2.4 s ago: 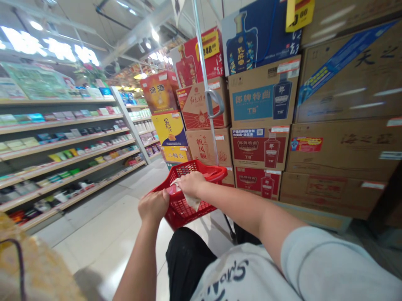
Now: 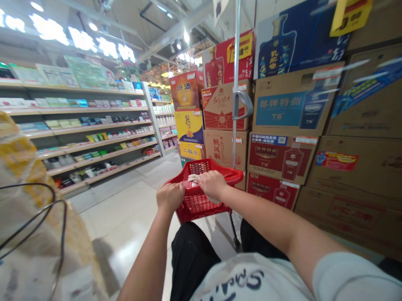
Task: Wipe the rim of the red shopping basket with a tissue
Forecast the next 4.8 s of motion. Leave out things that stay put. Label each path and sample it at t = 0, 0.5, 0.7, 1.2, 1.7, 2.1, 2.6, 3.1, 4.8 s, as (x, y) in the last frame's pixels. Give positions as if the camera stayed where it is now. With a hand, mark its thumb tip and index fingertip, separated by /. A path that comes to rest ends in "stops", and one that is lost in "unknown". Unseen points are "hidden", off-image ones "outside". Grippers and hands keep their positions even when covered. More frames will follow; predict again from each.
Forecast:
crumpled white tissue: (194, 179) (199, 179) (198, 180) (200, 179) (200, 179) (204, 179) (205, 180) (211, 180) (205, 180)
left hand: (181, 184)/(179, 191) (181, 184)/(179, 191) (181, 184)/(179, 192) (181, 185)/(178, 192) (193, 181)/(188, 186) (189, 184)/(186, 180) (198, 184)/(196, 177) (196, 187)/(195, 181) (191, 187)/(190, 178)
right hand: (197, 181)/(201, 180) (202, 179)/(204, 181) (204, 181)/(202, 174) (208, 179)/(205, 176) (208, 184)/(203, 175) (209, 177)/(210, 180) (212, 183)/(208, 177) (217, 182)/(218, 183) (207, 179)/(209, 179)

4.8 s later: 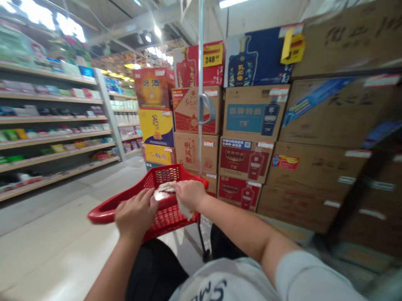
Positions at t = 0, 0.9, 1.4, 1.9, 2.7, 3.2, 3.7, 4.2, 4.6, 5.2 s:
crumpled white tissue: (172, 189) (181, 182) (182, 180) (179, 182) (166, 197) (167, 187) (168, 188) (163, 191) (158, 195) (153, 196)
right hand: (174, 188)/(177, 187) (182, 188)/(186, 188) (184, 189)/(188, 186) (185, 195)/(185, 186) (171, 208)/(168, 190) (169, 193)/(170, 189) (162, 184)/(169, 184) (163, 192)/(166, 192) (161, 192)/(165, 192) (156, 202)/(153, 196)

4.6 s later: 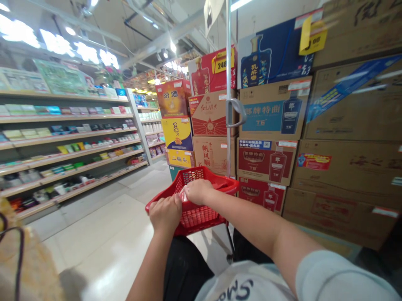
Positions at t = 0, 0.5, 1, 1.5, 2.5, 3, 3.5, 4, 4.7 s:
crumpled white tissue: (183, 194) (179, 194) (182, 190) (202, 191) (206, 196) (196, 190) (193, 192) (193, 191) (193, 197)
left hand: (178, 196)/(175, 204) (178, 196)/(175, 203) (179, 196)/(176, 204) (197, 187)/(198, 174) (206, 190)/(202, 187) (209, 196)/(209, 185) (207, 195)/(208, 185) (209, 194)/(208, 185) (214, 203)/(208, 185)
right hand: (185, 191)/(188, 191) (182, 200)/(178, 194) (186, 191)/(188, 191) (194, 186)/(192, 183) (214, 187)/(218, 190) (216, 186)/(219, 190) (216, 193)/(214, 184) (216, 192)/(215, 183) (213, 202)/(211, 185)

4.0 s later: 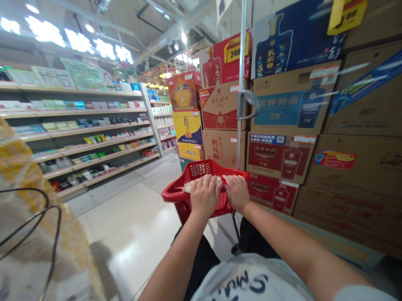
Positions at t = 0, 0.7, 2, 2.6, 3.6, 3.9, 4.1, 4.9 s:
crumpled white tissue: (202, 183) (202, 188) (200, 186) (203, 192) (205, 191) (207, 182) (203, 193) (203, 188)
left hand: (217, 187)/(217, 177) (223, 195)/(217, 178) (218, 197)/(212, 181) (219, 200)/(217, 185) (217, 197)/(221, 185) (208, 188)/(206, 177) (211, 194)/(216, 182) (209, 190)/(210, 180)
right hand: (225, 185)/(224, 176) (221, 194)/(220, 178) stops

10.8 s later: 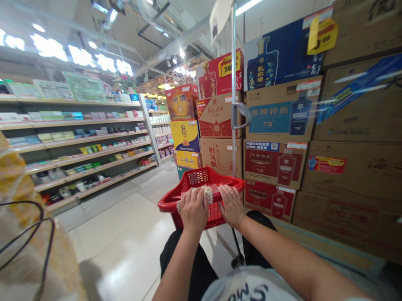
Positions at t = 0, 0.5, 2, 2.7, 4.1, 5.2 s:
crumpled white tissue: (202, 196) (203, 197) (168, 196) (201, 197) (203, 194) (201, 193)
left hand: (204, 196)/(204, 189) (205, 198)/(205, 190) (164, 201)/(168, 195) (213, 197)/(214, 186) (203, 196)/(203, 189) (201, 194)/(201, 189)

